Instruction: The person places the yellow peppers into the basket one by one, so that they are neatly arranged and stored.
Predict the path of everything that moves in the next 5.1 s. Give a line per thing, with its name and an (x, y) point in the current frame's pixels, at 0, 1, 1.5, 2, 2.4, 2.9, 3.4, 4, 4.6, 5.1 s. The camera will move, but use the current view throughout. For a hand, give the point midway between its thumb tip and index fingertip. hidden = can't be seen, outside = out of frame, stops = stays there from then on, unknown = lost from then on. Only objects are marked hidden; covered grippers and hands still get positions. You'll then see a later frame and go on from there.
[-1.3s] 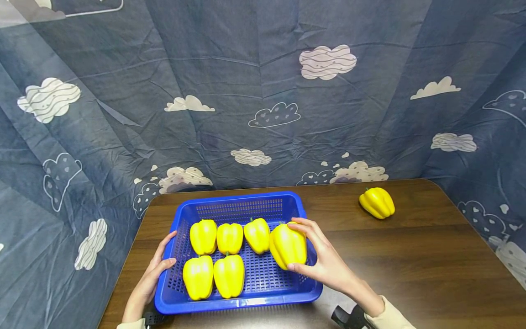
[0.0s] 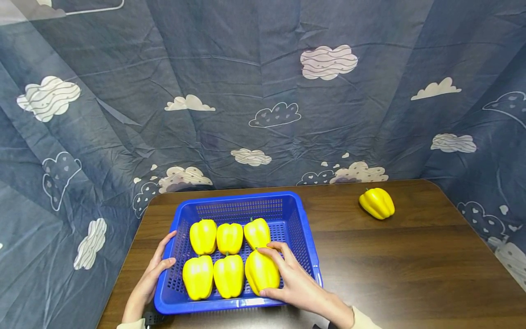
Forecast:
right hand: (266, 269) (272, 263) (295, 242) (322, 226) (344, 219) (368, 211) (378, 209) (384, 205) (383, 202) (381, 207)

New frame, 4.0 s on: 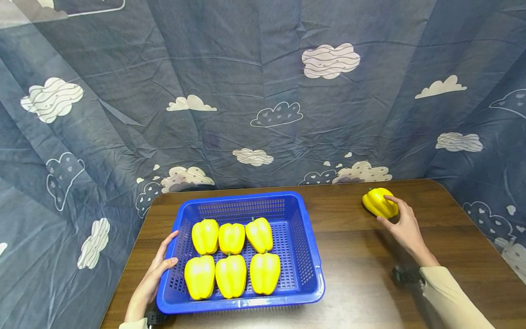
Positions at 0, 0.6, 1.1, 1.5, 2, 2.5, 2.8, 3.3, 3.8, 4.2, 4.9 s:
yellow bell pepper: (381, 203) (380, 203) (375, 206) (375, 207) (374, 207) (370, 206) (362, 206) (341, 205) (317, 213) (303, 221) (292, 232)
right hand: (388, 206) (387, 202) (384, 208) (380, 205) (380, 206) (376, 205) (368, 204) (349, 205) (326, 212) (312, 220) (297, 232)

